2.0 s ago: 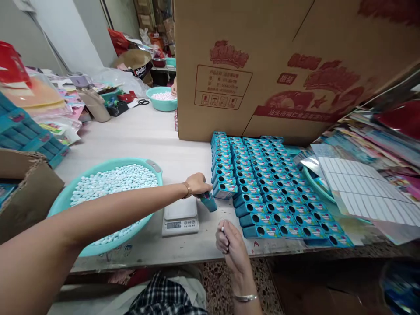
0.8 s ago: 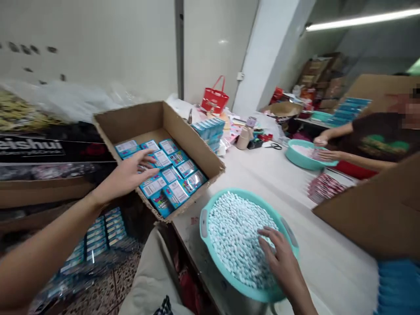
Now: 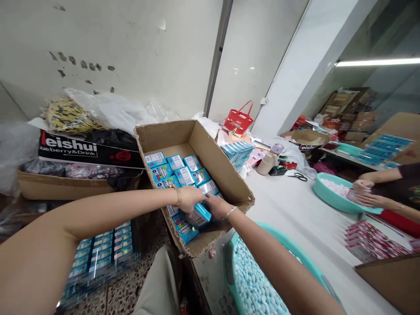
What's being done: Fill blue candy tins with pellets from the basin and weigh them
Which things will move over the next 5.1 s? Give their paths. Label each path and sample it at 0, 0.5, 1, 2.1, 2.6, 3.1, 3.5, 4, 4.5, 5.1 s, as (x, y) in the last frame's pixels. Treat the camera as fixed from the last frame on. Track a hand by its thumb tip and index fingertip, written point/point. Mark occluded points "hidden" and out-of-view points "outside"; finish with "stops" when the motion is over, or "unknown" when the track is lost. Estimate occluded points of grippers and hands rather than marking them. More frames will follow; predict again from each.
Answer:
blue candy tin: (209, 203) (280, 233) outside (297, 299) (243, 250) (264, 260) (277, 267) (282, 267) (288, 263) (288, 257)
blue candy tin: (198, 214) (254, 274) outside outside outside (291, 303) (296, 297) (304, 294) (305, 290) (303, 284)
left hand: (191, 217)/(199, 206) (224, 249)/(224, 196) (319, 300)/(290, 253) (281, 279)/(278, 276) (265, 306)/(240, 254) unknown
right hand: (208, 216)/(201, 203) (283, 236)/(294, 224) outside outside/(314, 303) (297, 307)/(282, 280) (249, 269)/(247, 257) (296, 284)/(289, 267) (305, 268)/(295, 258) (320, 251)/(312, 246) (313, 249)/(306, 246)

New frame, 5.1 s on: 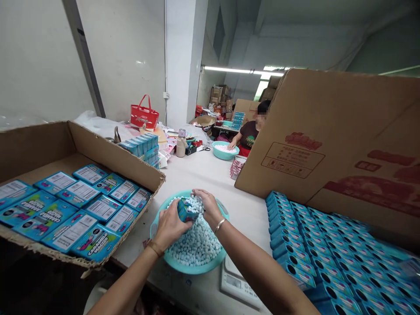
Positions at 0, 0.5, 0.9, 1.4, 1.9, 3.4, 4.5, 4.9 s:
blue candy tin: (189, 205) (191, 204) (188, 208) (185, 217) (194, 209) (191, 206) (260, 244) (252, 247)
blue candy tin: (188, 214) (189, 212) (186, 217) (185, 225) (193, 217) (191, 216) (244, 259) (183, 234)
left hand: (189, 220)/(182, 200) (189, 221)/(183, 201) (186, 224)/(185, 204) (180, 233)/(186, 215) (194, 224)/(191, 204) (193, 224)/(189, 205) (256, 272)/(244, 230) (194, 240)/(184, 224)
right hand: (194, 190)/(193, 190) (193, 191)/(191, 191) (192, 197)/(191, 198) (207, 215)/(208, 207) (202, 196)/(199, 198) (200, 189)/(193, 195) (273, 254)/(266, 238) (264, 252)/(259, 241)

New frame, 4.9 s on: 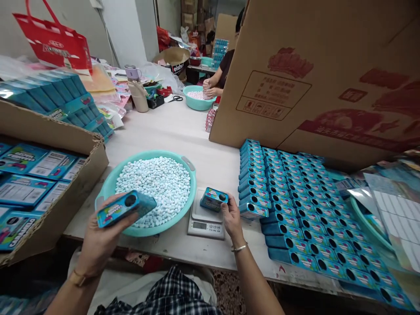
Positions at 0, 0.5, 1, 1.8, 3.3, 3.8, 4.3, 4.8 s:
blue candy tin: (214, 199) (208, 198) (208, 198) (208, 198) (222, 196) (218, 197) (222, 197) (222, 196)
blue candy tin: (125, 208) (116, 204) (122, 195) stops
handful of pale blue pellets: hidden hidden (151, 186) (225, 184) (237, 184) (261, 192) (258, 196) (254, 195)
left hand: (137, 213)/(127, 196) (129, 204)/(114, 192) (136, 197)/(113, 180) (170, 207)/(152, 180) (224, 200)/(227, 192) (212, 190)/(212, 174) (218, 193)/(219, 194) (220, 193)/(218, 194)
right hand: (224, 202)/(222, 192) (147, 217)/(152, 192) (148, 186)/(148, 185) (230, 170)/(226, 174) (244, 173)/(238, 178) (268, 181)/(268, 185) (264, 183)/(262, 187) (260, 182)/(258, 186)

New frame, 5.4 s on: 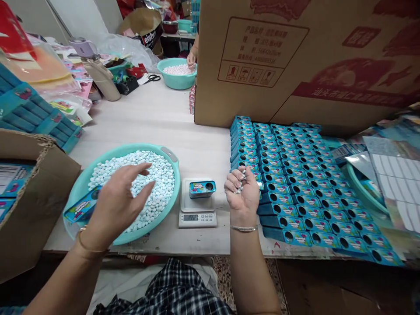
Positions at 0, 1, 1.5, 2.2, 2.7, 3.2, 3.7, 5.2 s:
blue candy tin: (202, 189) (215, 196) (245, 205) (258, 208) (254, 209) stops
blue candy tin: (84, 207) (84, 207) (84, 207) (84, 207) (88, 204) (161, 192) (197, 190) (203, 186)
handful of pale blue pellets: (240, 182) (282, 206) (225, 259) (253, 230) (227, 222) (220, 183) (240, 184) (208, 178)
left hand: (153, 181)/(153, 166) (208, 200)/(215, 191) (238, 209)/(241, 189) (255, 214)/(241, 190) (106, 209)/(65, 176) (165, 201)/(164, 182) (199, 199)/(193, 163) (206, 192)/(208, 178)
right hand: (246, 165)/(244, 171) (283, 193)/(288, 197) (222, 240)/(221, 248) (252, 217)/(253, 222) (225, 211)/(229, 219) (219, 171)/(223, 176) (242, 173)/(243, 177) (215, 165)/(210, 171)

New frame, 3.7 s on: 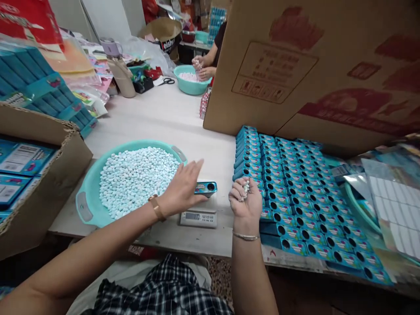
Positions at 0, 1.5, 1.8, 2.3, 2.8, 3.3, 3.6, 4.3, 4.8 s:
handful of pale blue pellets: (245, 188) (217, 178) (215, 178) hidden hidden hidden hidden hidden hidden
handful of pale blue pellets: hidden hidden hidden hidden hidden (138, 174) (142, 178) (228, 178) (233, 175)
left hand: (206, 198)/(204, 163) (212, 193)/(214, 180) (211, 193)/(213, 183) (209, 196)/(215, 180) (115, 188)/(104, 172) (109, 193)/(97, 179) (111, 192)/(101, 179) (203, 194)/(204, 179) (201, 188)/(203, 186)
right hand: (247, 179)/(248, 182) (225, 167)/(220, 172) (224, 171)/(217, 179) (226, 175)/(215, 182) (130, 199)/(143, 182) (133, 169)/(131, 170) (148, 169)/(146, 169) (235, 166)/(232, 168) (240, 164)/(237, 168)

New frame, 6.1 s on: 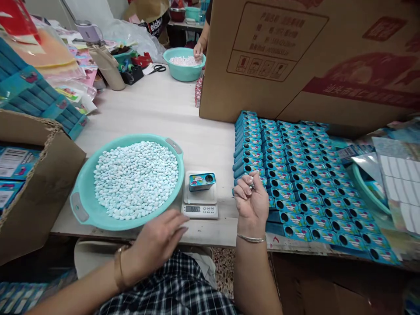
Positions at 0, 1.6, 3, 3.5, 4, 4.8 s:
blue candy tin: (202, 181) (205, 182) (264, 214) hidden hidden hidden
handful of pale blue pellets: (251, 186) (244, 220) (248, 232) hidden hidden hidden
left hand: (182, 226)/(191, 218) (212, 188)/(211, 165) (253, 167)/(239, 165) outside unknown
right hand: (256, 172)/(255, 175) (242, 211)/(240, 212) (248, 223)/(243, 223) (155, 173)/(161, 171) outside outside

